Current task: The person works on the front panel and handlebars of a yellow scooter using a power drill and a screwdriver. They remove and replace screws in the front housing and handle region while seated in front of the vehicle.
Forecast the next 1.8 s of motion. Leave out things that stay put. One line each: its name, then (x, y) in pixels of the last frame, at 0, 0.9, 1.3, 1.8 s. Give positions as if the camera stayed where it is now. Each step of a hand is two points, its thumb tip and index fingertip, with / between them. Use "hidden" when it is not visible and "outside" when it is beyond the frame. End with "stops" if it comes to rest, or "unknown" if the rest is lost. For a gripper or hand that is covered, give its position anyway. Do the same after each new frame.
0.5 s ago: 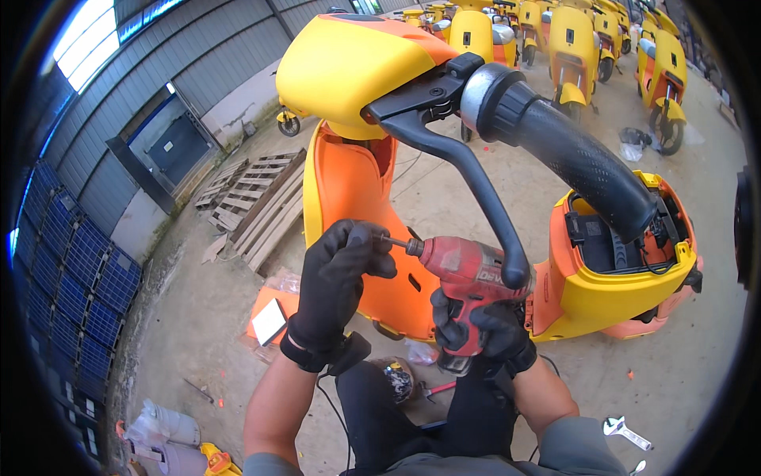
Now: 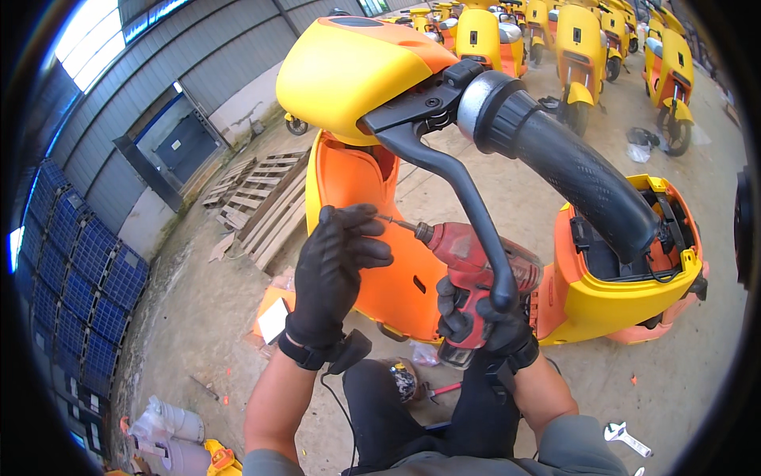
red cordless power drill: (476, 264) (438, 204) (428, 206) (423, 210)
left hand: (334, 214)/(367, 211) (363, 182)/(340, 140) stops
right hand: (486, 306)/(447, 276) (424, 223)/(400, 210) (411, 219)/(390, 208) (401, 219)/(388, 219)

